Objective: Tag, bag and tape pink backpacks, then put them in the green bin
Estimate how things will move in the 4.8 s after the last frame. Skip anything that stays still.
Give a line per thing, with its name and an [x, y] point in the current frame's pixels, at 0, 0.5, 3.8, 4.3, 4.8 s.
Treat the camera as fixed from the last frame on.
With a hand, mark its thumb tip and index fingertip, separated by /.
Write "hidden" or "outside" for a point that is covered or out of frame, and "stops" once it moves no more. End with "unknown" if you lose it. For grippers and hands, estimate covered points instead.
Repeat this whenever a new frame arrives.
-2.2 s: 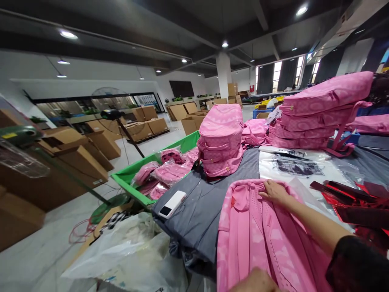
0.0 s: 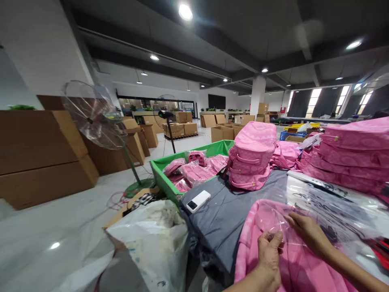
pink backpack: [289, 260] [293, 284] hidden hidden [285, 246]
clear plastic bag: [304, 223] [313, 233] hidden hidden [288, 254]
left hand: [280, 229]/[276, 237] [255, 216]/[260, 213] unknown
right hand: [284, 214]/[289, 224] [277, 235]/[280, 228] unknown

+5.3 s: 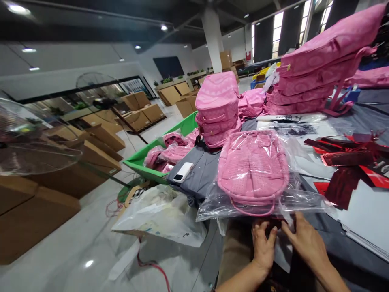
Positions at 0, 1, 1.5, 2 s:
white translucent sheet: [283, 247] [301, 273] [297, 277] [299, 254]
left hand: [274, 227]/[267, 223] [300, 258]/[292, 256] [295, 267]/[297, 269] [292, 250]/[300, 250]
right hand: [284, 219]/[289, 215] [309, 285]/[297, 273] [305, 254]/[289, 251] [324, 226]/[319, 209]

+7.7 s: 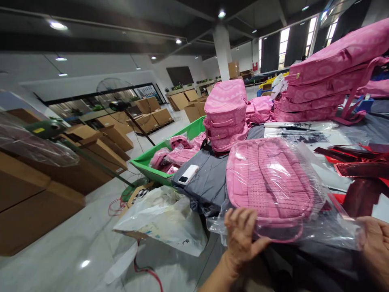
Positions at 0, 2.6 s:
left hand: [261, 233]/[251, 213] [280, 248]/[274, 231]

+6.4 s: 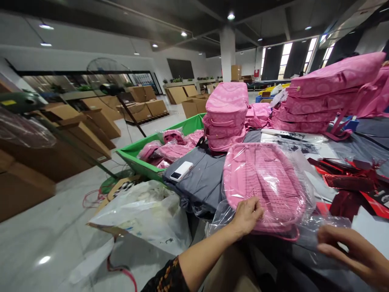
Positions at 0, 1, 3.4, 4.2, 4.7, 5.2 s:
left hand: [261, 210]/[258, 213] [259, 210]/[256, 211] [253, 218]/[241, 207] [241, 211]/[238, 211] [242, 208]/[237, 212] [244, 208]/[233, 212]

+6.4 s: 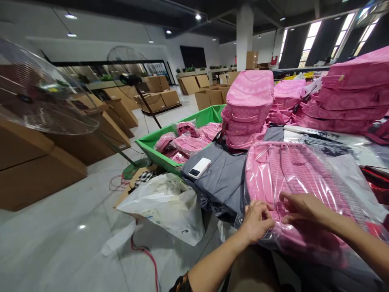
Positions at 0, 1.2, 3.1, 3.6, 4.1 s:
pink backpack: [250, 92] [250, 92] hidden hidden [299, 213]

